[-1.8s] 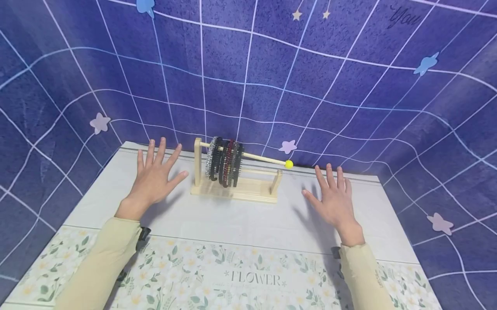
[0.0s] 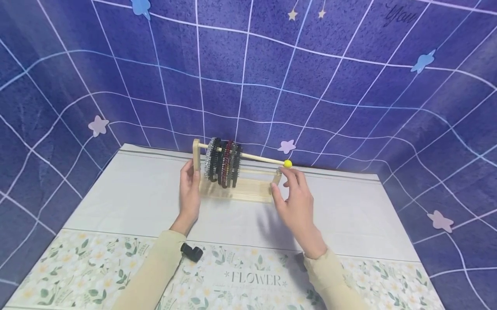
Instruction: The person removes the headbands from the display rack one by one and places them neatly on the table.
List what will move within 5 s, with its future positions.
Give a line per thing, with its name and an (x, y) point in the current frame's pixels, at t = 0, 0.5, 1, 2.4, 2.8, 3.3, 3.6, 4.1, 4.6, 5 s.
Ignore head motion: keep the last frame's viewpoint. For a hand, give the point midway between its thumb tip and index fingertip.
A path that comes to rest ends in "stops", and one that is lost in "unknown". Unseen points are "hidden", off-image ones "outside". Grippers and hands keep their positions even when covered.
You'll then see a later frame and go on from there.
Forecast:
black toothed headband: (238, 164) (238, 164) (238, 164) (247, 161) (251, 157) (256, 154) (259, 151) (266, 149) (277, 147) (287, 148)
right hand: (270, 176) (250, 176) (238, 172) (242, 164) (248, 161) (253, 157) (257, 155) (265, 152) (277, 151) (287, 150)

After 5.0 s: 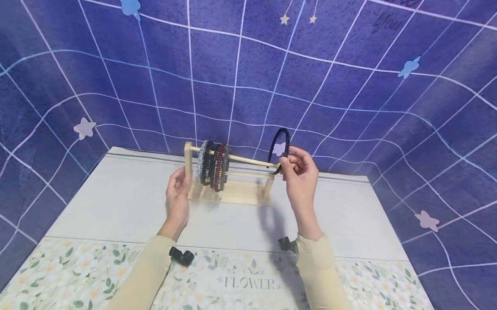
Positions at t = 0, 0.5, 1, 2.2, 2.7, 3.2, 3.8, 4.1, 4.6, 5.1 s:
black toothed headband: (280, 151) (289, 152) (294, 157) (301, 170) (301, 179) (293, 192) (292, 195) stops
right hand: (280, 153) (289, 156) (293, 162) (299, 182) (303, 190) (300, 201) (298, 208) stops

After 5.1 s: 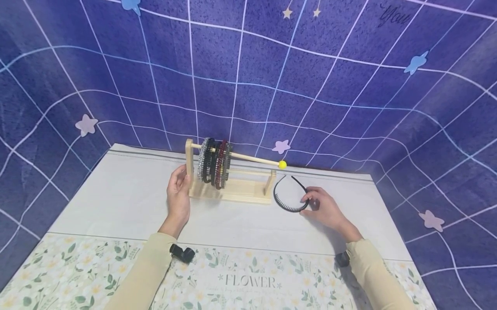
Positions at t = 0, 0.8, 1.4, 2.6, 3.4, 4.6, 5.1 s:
right hand: (297, 207) (299, 200) (299, 189) (260, 191) (237, 181) (218, 175) (221, 175)

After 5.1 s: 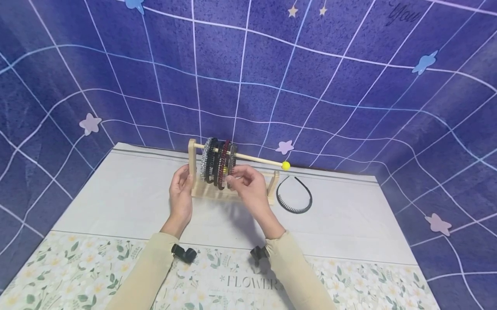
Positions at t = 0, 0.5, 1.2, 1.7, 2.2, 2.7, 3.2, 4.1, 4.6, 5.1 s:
gray-brown toothed headband: (232, 164) (237, 163) (244, 157) (248, 154) (256, 150) (266, 147) (273, 146) (289, 149) (297, 152) (307, 162)
right hand: (223, 176) (230, 173) (240, 166) (245, 162) (253, 159) (263, 157) (271, 156) (288, 158) (295, 161) (305, 168)

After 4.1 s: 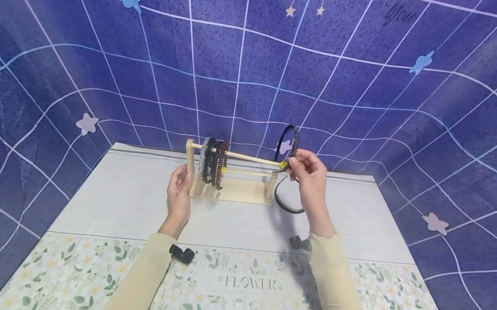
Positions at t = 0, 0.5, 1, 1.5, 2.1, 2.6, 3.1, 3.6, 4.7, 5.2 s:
gray-brown toothed headband: (287, 149) (295, 152) (305, 162) (312, 168) (330, 171) (330, 176) (331, 185) (331, 190) (330, 197) (329, 198)
right hand: (286, 157) (293, 161) (303, 168) (309, 179) (326, 184) (331, 192) (334, 200) (336, 207) (337, 212) (335, 215)

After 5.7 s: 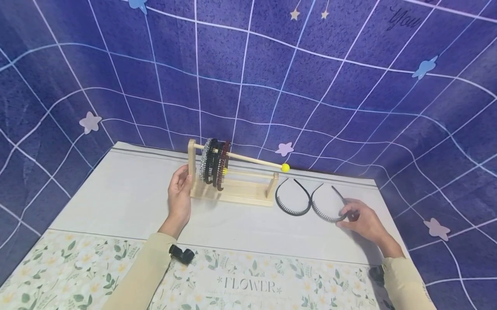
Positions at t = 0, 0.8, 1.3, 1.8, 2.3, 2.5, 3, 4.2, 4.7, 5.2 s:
right hand: (334, 220) (334, 218) (331, 209) (321, 200) (301, 196) (292, 196) (271, 194) (232, 188) (221, 177) (216, 176)

